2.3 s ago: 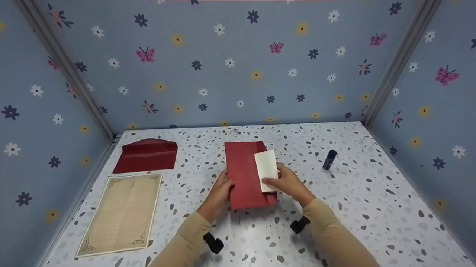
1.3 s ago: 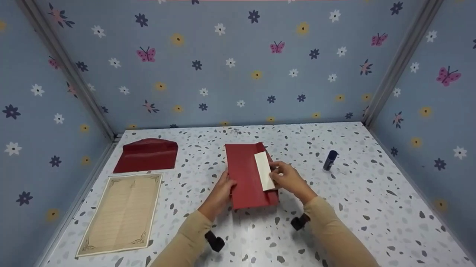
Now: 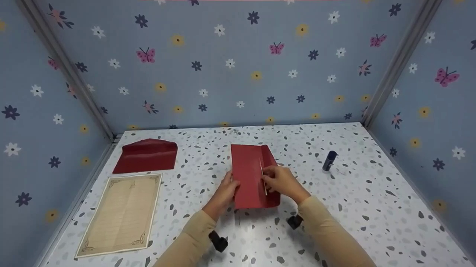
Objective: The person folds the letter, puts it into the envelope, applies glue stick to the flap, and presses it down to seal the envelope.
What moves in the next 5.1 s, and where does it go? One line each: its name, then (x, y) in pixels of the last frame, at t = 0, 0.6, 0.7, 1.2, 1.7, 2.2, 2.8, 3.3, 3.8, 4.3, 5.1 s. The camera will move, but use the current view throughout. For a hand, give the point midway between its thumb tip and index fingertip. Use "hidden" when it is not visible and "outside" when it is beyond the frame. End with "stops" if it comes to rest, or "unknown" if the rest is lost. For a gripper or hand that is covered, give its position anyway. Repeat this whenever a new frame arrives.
red envelope: (253, 177) (253, 178) (253, 177) (239, 159) (241, 158) (244, 164) (252, 167) (258, 170) (255, 178) stops
left hand: (234, 171) (236, 172) (236, 173) (226, 162) (229, 163) (212, 158) (214, 164) (221, 173) (221, 185) (222, 189) (240, 199)
right hand: (256, 171) (257, 169) (257, 170) (259, 181) (256, 179) (265, 180) (275, 172) (283, 169) (279, 178) (278, 181) (277, 182)

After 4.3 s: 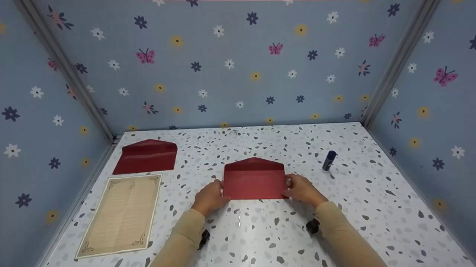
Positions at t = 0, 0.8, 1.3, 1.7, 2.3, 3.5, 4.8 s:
glue stick: (329, 162) (329, 162) (329, 162) (329, 162) (329, 161) (304, 170) (275, 192)
dark blue glue cap: (332, 155) (332, 155) (332, 155) (332, 155) (332, 155) (301, 163) (263, 192)
left hand: (222, 189) (240, 199) (240, 199) (240, 200) (240, 199) (239, 192) (260, 191)
right hand: (277, 181) (277, 182) (288, 163) (316, 146) (321, 156) (297, 168) (264, 194)

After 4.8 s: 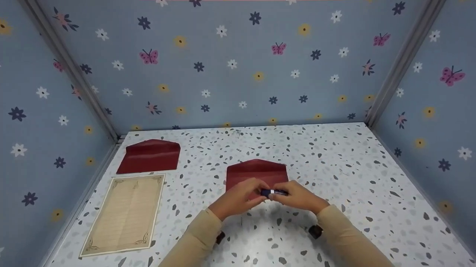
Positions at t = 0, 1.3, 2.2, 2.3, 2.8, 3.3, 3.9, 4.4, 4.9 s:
glue stick: (277, 193) (280, 187) (279, 186) (279, 185) (276, 184) (268, 185) (264, 186) (259, 181) (259, 179)
dark blue glue cap: (266, 193) (216, 184) (208, 187) stops
left hand: (262, 191) (214, 180) (207, 181) (208, 179) (227, 182) (254, 182) (258, 182) (249, 175) (250, 170)
right hand: (267, 194) (268, 185) (269, 184) (269, 184) (267, 183) (260, 186) (258, 188) (265, 184) (263, 180)

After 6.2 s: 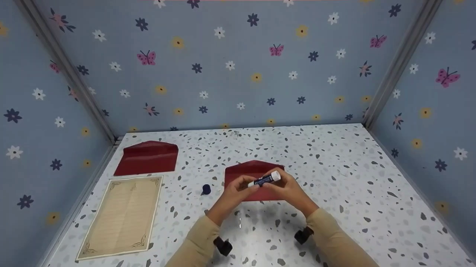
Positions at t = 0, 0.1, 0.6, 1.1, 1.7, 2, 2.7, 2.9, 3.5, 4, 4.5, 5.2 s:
glue stick: (264, 180) (265, 180) (271, 176) (275, 173) (286, 167) (286, 169) (282, 170) (280, 170) (272, 172) (264, 172) (259, 172) (250, 172)
left hand: (253, 180) (253, 182) (250, 193) (246, 200) stops
right hand: (259, 178) (259, 178) (264, 169) (269, 168) (280, 165) (280, 166) (275, 167) (274, 167) (266, 168) (258, 168) (252, 169) (243, 169)

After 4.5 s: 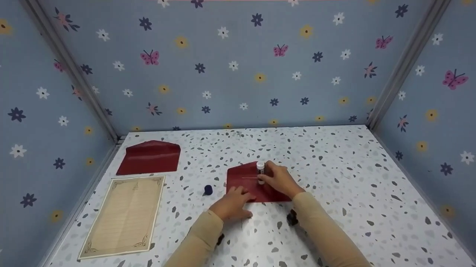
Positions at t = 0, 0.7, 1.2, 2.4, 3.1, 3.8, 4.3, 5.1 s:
glue stick: (261, 174) (252, 174) (244, 175) (229, 175) (235, 174) (250, 173) (260, 173) (277, 172)
right hand: (255, 170) (245, 170) (238, 170) (224, 170) (229, 167) (243, 167) (253, 167) (269, 167)

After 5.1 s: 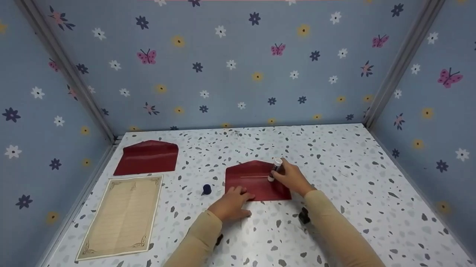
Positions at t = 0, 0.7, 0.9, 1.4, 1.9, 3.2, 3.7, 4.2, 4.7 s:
glue stick: (275, 171) (287, 169) (289, 169) (293, 166) (289, 165) (262, 177) (256, 174) stops
left hand: (247, 201) (248, 201) (248, 201) (248, 201) (248, 199) (252, 166) (249, 163) (250, 168) (251, 167)
right hand: (267, 165) (281, 165) (282, 165) (286, 161) (283, 159) (260, 173) (258, 182) (255, 186) (254, 184)

